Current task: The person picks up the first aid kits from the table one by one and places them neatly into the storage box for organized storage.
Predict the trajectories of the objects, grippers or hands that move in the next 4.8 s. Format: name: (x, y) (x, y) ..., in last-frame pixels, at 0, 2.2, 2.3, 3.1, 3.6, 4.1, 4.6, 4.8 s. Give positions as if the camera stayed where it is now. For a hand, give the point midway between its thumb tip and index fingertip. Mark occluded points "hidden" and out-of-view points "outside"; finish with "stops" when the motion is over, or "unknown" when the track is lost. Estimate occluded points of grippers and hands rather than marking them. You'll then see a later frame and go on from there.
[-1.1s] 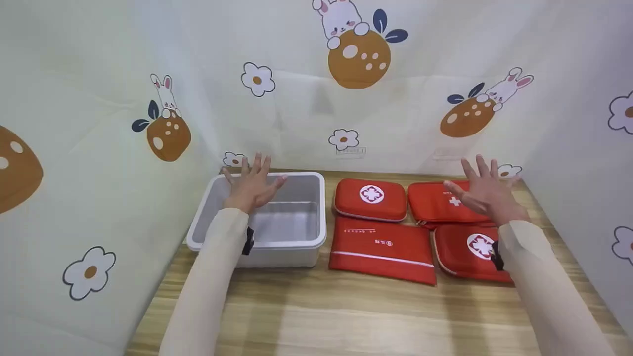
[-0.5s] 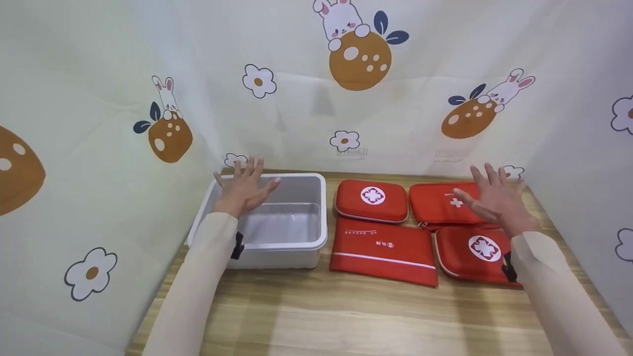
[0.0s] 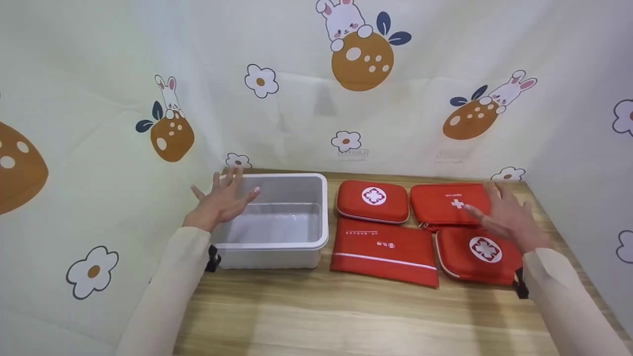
red hard first aid case with round white logo: (482, 254) (483, 254) (483, 254) (488, 246) (478, 237) (460, 225) (439, 218) (429, 214)
left hand: (247, 180) (197, 209) stops
right hand: (469, 198) (510, 252) (510, 252) (524, 244) (510, 233) (484, 221) (465, 212) (456, 209)

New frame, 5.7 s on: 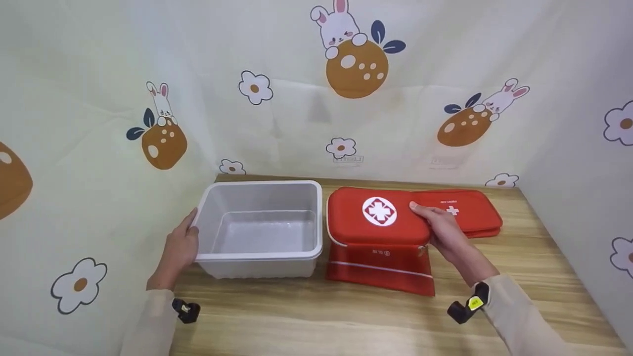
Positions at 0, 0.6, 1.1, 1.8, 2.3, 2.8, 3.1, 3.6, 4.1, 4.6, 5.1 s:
red hard first aid case with round white logo: (379, 217) (344, 218) (319, 218) (293, 217) (281, 211) (265, 215) (261, 221) (257, 227) (253, 232) stops
right hand: (408, 209) (375, 209) (351, 208) (326, 207) (315, 201) (289, 204) (282, 211) (275, 219) (270, 223) (277, 232) (283, 234)

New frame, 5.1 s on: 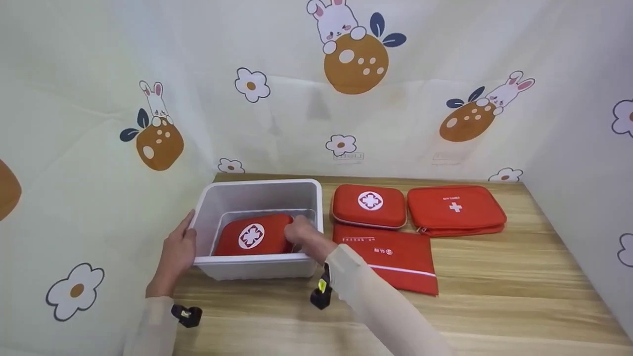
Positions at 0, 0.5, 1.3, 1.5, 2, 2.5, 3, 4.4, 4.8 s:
right hand: (283, 235) (279, 230) (309, 213) (322, 215) (360, 222) (390, 234) (409, 243) (412, 260) (412, 255)

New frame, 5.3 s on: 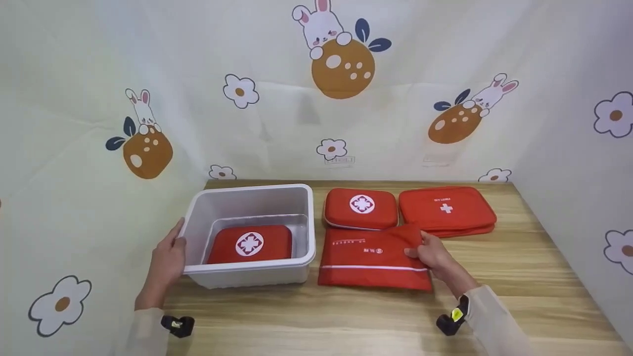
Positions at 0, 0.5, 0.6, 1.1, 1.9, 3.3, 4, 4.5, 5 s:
flat red pouch with white stripe: (374, 257) (372, 247) (374, 244) (378, 226) (367, 216) (290, 223) (266, 227) (253, 230) (248, 232)
right hand: (401, 247) (401, 232) (402, 229) (413, 216) (401, 205) (323, 207) (289, 210) (274, 213) (267, 222)

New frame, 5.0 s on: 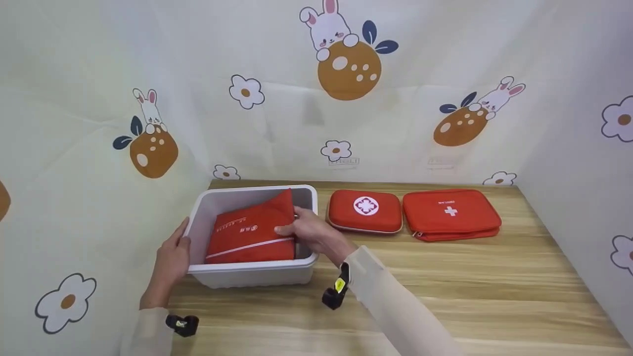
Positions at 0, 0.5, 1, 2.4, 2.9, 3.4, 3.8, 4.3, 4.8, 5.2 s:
right hand: (272, 223) (281, 229) (284, 225) (384, 216) (386, 221) (386, 223) (385, 226) (389, 223) (384, 221) (387, 217)

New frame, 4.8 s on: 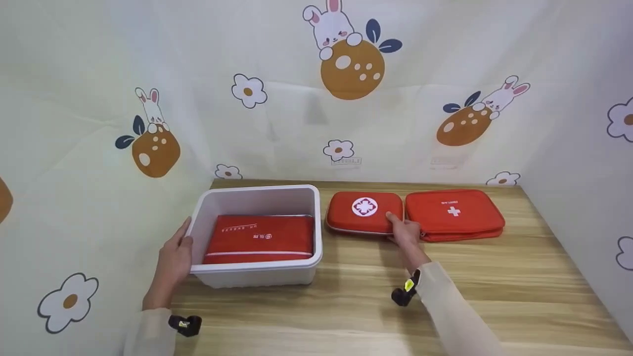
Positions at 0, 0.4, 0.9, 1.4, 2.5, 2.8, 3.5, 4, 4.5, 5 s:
red hard first aid case with round white logo: (364, 212) (364, 211) (362, 209) (363, 199) (357, 182) (344, 181) (299, 197) (288, 209) (275, 207) (266, 213)
right hand: (387, 221) (390, 217) (387, 213) (392, 206) (387, 194) (374, 195) (330, 210) (318, 215) (303, 214) (298, 208)

